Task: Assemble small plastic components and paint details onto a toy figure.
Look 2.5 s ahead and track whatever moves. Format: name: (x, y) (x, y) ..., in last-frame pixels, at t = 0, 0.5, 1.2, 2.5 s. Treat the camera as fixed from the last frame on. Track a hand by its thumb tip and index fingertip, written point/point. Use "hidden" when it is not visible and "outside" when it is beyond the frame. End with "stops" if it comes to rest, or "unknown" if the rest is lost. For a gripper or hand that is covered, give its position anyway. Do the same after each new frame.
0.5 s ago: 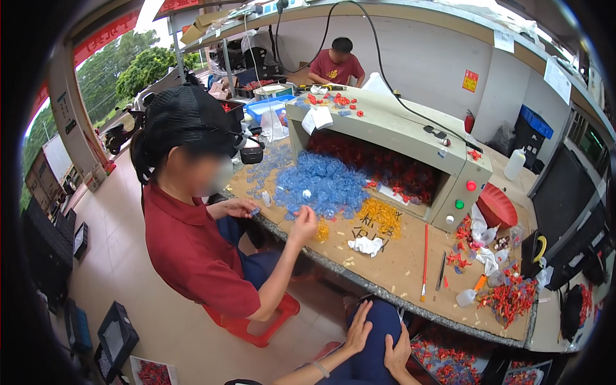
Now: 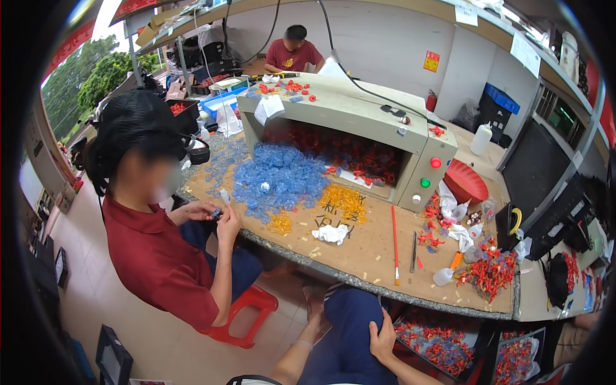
left hand: (323, 305)/(330, 308) (310, 277)/(310, 277) (297, 335)/(297, 330) (399, 343)/(402, 319)
right hand: (372, 324)/(386, 310) (374, 325)/(387, 313) (431, 343)/(433, 340) (411, 325)/(410, 319)

